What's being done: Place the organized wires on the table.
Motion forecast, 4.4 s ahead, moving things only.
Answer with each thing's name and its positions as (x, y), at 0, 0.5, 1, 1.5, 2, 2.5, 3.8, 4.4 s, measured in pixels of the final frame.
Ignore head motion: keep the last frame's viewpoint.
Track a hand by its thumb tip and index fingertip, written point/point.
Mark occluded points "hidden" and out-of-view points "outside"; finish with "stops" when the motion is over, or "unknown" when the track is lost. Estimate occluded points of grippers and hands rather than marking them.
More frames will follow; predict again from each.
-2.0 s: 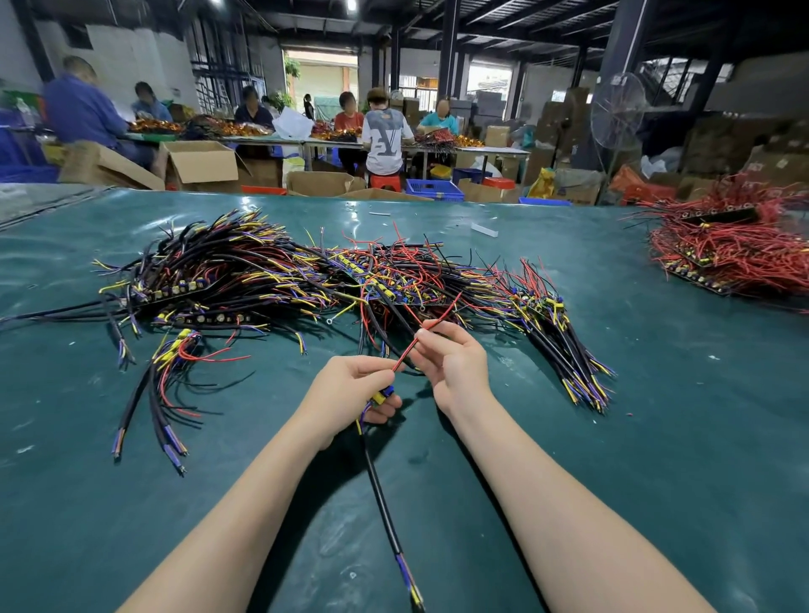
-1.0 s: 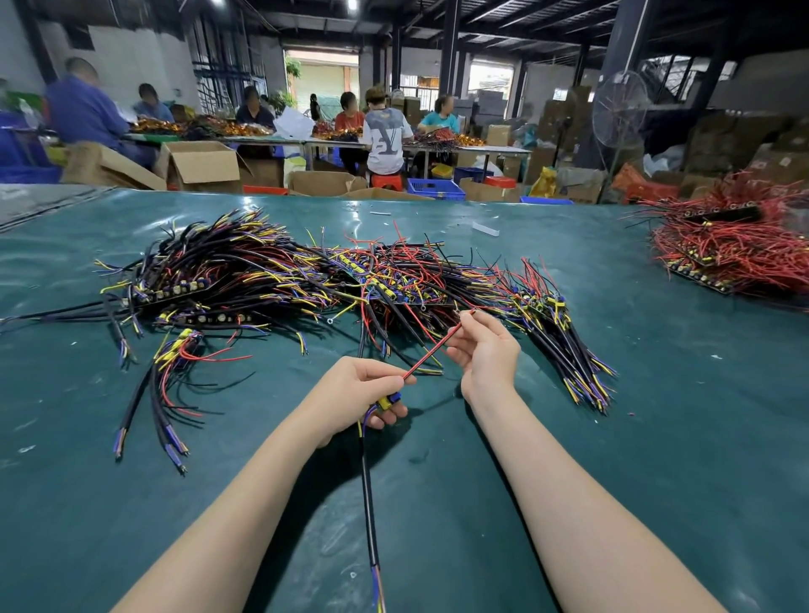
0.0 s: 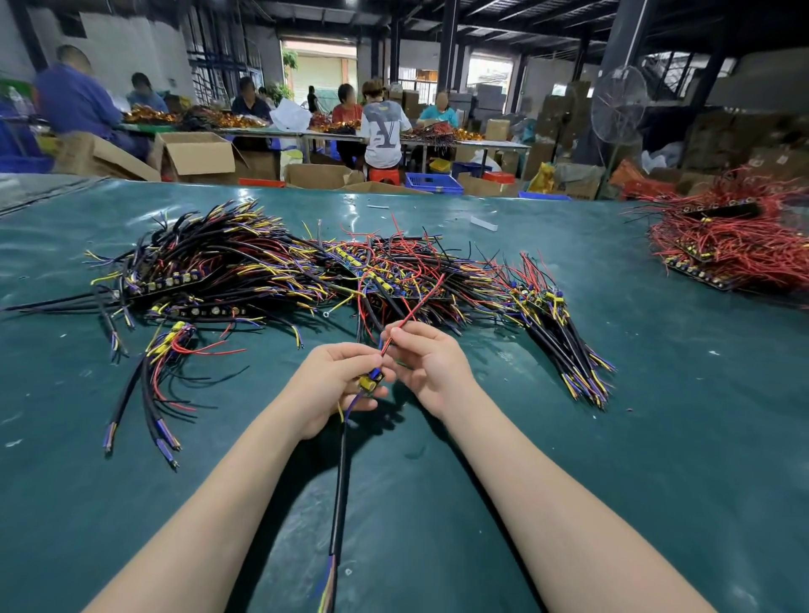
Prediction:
black cable with small circuit board and red lead: (368, 382) (375, 400) (371, 394) (355, 361) (330, 332) (335, 333) (348, 335) (337, 327)
left hand: (381, 357)/(391, 360) (394, 377)/(400, 385) (385, 370)/(396, 372) (338, 330)/(339, 334) (340, 332)/(338, 328) (332, 318)/(334, 318) (336, 316)/(338, 312) (342, 328)/(334, 316)
right hand: (384, 333)/(384, 331) (437, 314)/(440, 314) (459, 299)/(454, 301) (348, 370)/(344, 382) (360, 360)/(361, 353) (360, 347)/(377, 353) (365, 351)/(357, 360) (358, 353)/(351, 367)

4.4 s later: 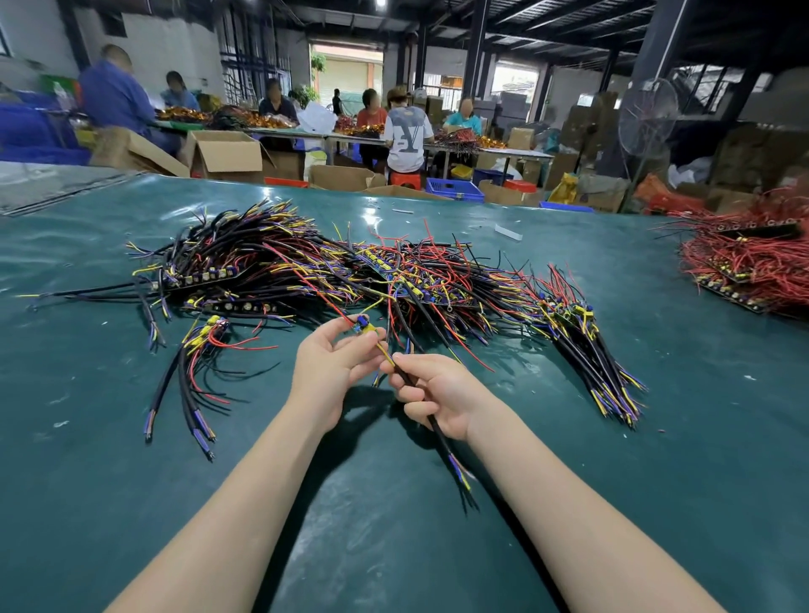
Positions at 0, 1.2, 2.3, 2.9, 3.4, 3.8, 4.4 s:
black cable with small circuit board and red lead: (370, 331) (288, 326) (300, 333) (404, 369) (412, 367) (418, 380) (423, 396)
left hand: (375, 333)/(368, 321) (282, 310)/(273, 313) (305, 309)/(304, 310) (412, 376)/(417, 379) (404, 375)/(415, 373) (408, 386)/(419, 387) (413, 402)/(426, 402)
right hand: (389, 358)/(383, 371) (369, 375)/(378, 398) (349, 459)/(354, 487) (407, 350)/(406, 352) (417, 348)/(419, 340) (460, 337)/(467, 330) (511, 332)/(507, 341)

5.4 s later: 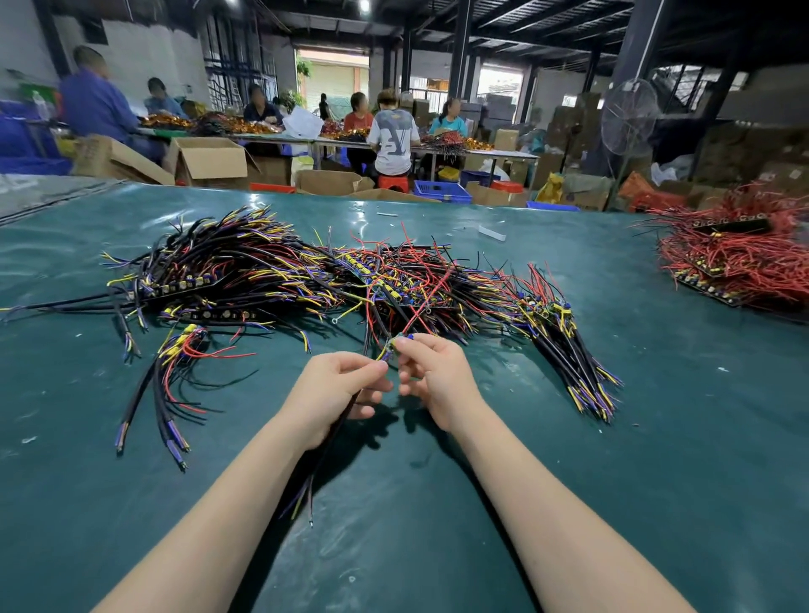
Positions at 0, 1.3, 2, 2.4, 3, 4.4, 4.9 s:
black cable with small circuit board and red lead: (391, 346) (470, 336) (462, 338) (466, 337) (465, 346) (546, 256) (543, 309)
left hand: (383, 363)/(386, 372) (365, 368)/(383, 383) (397, 383)/(393, 408) (410, 366)/(392, 399) (428, 426)/(431, 446) (438, 422)/(445, 450) (432, 419)/(445, 441)
right hand: (390, 342)/(396, 354) (487, 326)/(495, 327) (472, 322)/(480, 321) (471, 323)/(481, 322) (464, 333)/(474, 331) (543, 264)/(538, 254) (555, 322)/(548, 319)

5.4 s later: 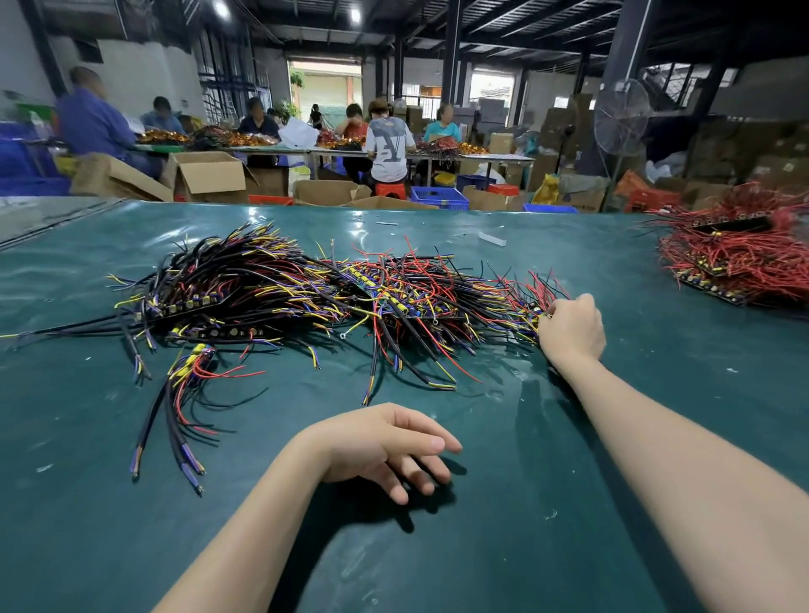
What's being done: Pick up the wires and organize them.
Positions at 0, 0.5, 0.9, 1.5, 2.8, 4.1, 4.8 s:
small bunch of black and red wires: (180, 388) (169, 393) (212, 395) (338, 408) (346, 369) (335, 405) (265, 404)
black cable with small circuit board and red lead: hidden hidden hidden hidden hidden (438, 344) (404, 346)
left hand: (444, 445)/(461, 450) (248, 394)/(249, 366) (295, 373)/(311, 362) (423, 444)/(438, 454) (395, 366)/(382, 369) (395, 380)/(395, 389) (394, 351)/(410, 359)
right hand: (556, 315)/(552, 313) (461, 367)/(446, 361) (425, 369)/(408, 365) (387, 381)/(383, 383) (392, 369)/(386, 355) (449, 348)/(433, 332) (390, 360)/(412, 346)

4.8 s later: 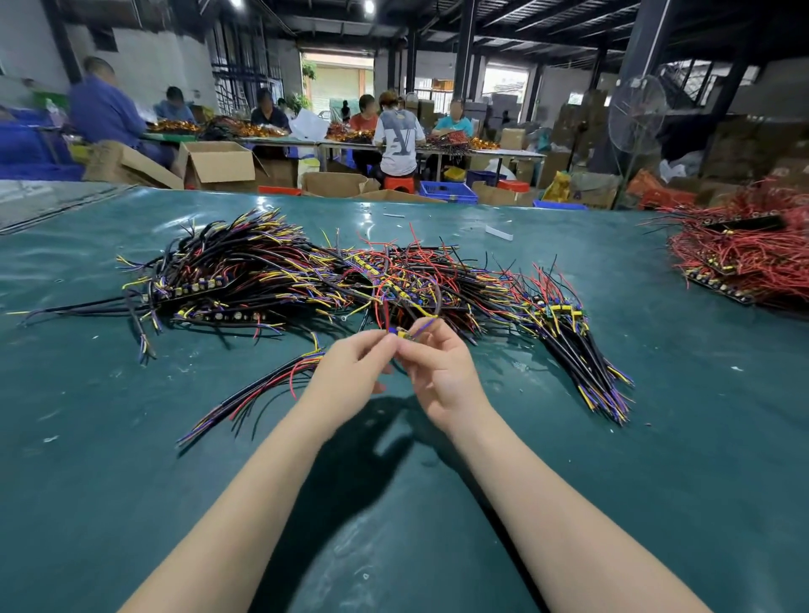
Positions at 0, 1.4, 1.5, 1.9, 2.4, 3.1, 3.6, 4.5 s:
black cable with small circuit board and red lead: (404, 332) (367, 375) (374, 378) (378, 379) (381, 386) (379, 387) (379, 398) (384, 411)
left hand: (394, 337)/(410, 345) (369, 339)/(379, 363) (379, 341)/(393, 357) (388, 358)/(396, 362) (396, 360)/(398, 366) (391, 366)/(396, 368) (398, 373)/(406, 372) (404, 392)/(409, 391)
right hand: (391, 346)/(412, 332) (374, 370)/(370, 355) (384, 355)/(383, 354) (401, 341)/(403, 347) (391, 349)/(387, 352) (390, 353)/(382, 348) (411, 341)/(420, 333) (448, 329)/(459, 331)

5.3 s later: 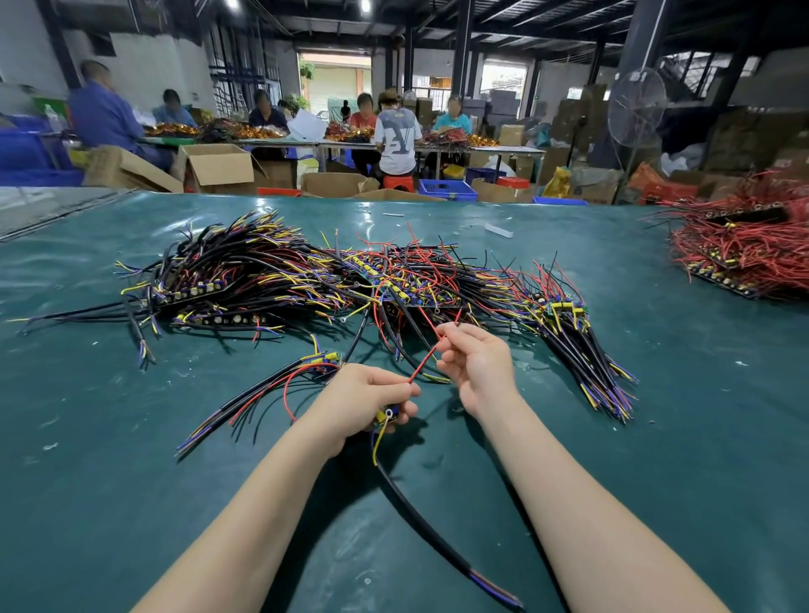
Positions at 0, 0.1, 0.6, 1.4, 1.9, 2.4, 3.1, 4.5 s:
black cable with small circuit board and red lead: (384, 416) (378, 419) (386, 415) (376, 404) (383, 413) (393, 410) (389, 379) (381, 368)
left hand: (412, 389)/(421, 395) (411, 389)/(420, 395) (410, 388)/(421, 392) (402, 372)/(413, 375) (402, 384)/(417, 384) (414, 387)/(416, 399) (395, 357)/(405, 359) (374, 343)/(364, 349)
right hand: (440, 324)/(437, 329) (439, 328)/(444, 325) (460, 311)/(458, 317) (404, 339)/(410, 352) (449, 317)/(452, 317) (479, 309)/(477, 312) (383, 348)/(378, 357) (389, 357)/(386, 382)

